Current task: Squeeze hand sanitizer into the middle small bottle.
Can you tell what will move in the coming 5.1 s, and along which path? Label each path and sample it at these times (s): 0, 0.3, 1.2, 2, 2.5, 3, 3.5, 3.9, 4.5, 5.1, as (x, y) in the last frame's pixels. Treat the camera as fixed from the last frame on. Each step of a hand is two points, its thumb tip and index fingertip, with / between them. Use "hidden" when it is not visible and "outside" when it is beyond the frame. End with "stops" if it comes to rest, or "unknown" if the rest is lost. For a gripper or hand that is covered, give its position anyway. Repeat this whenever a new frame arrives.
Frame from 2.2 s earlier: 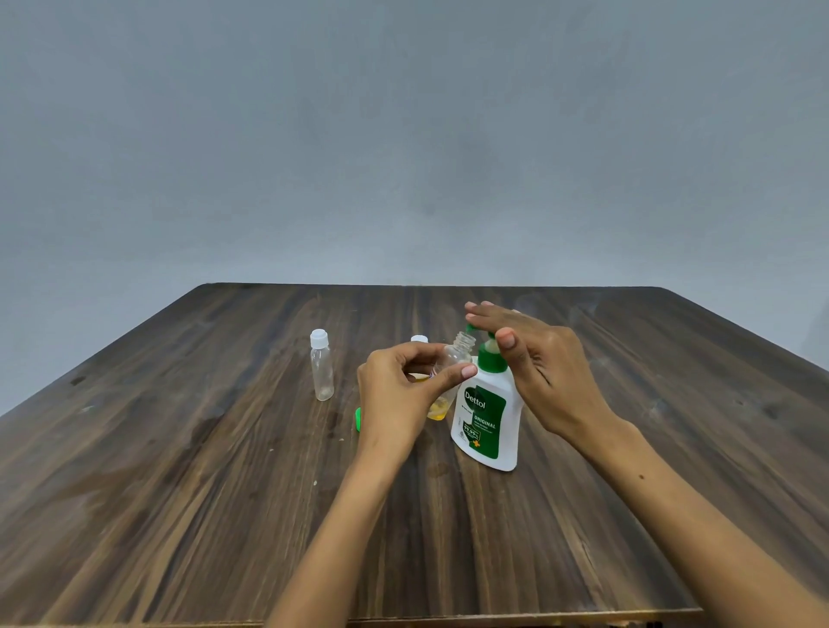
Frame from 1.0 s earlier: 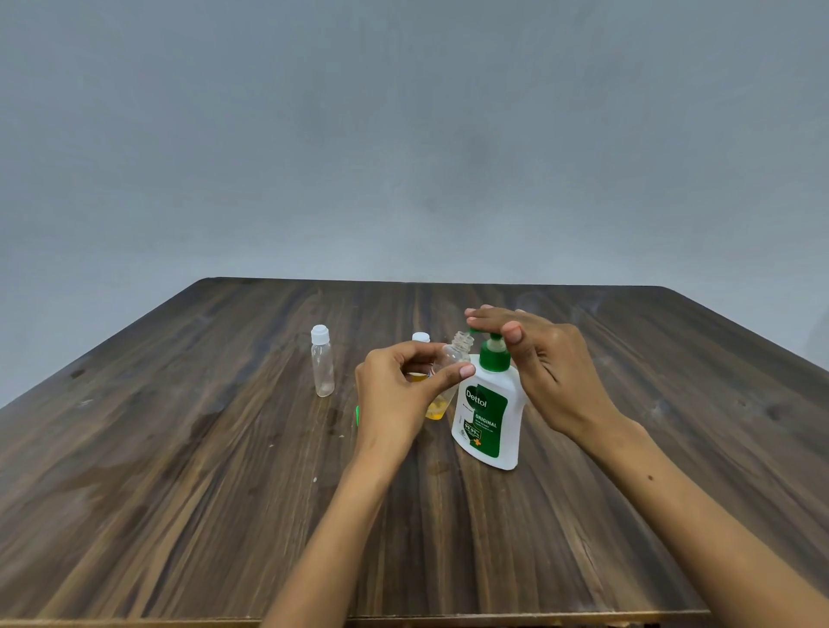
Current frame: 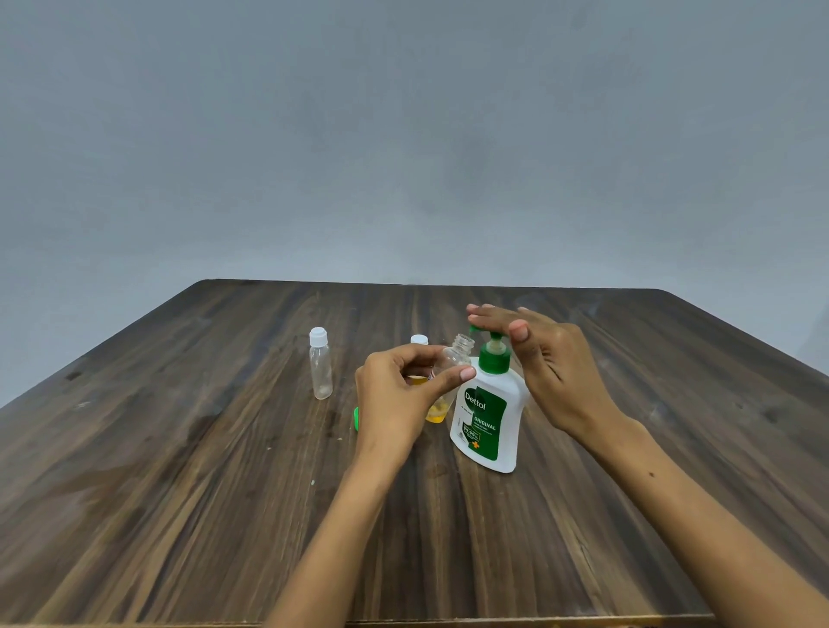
right hand: (520, 312)/(469, 316) (512, 323)/(469, 319) (510, 325)/(467, 317) (510, 325)/(466, 327) (509, 332)/(467, 325) (510, 325)/(465, 319) (506, 328)/(466, 326) (509, 329)/(466, 326) (509, 324)/(467, 324) (514, 321)/(468, 317)

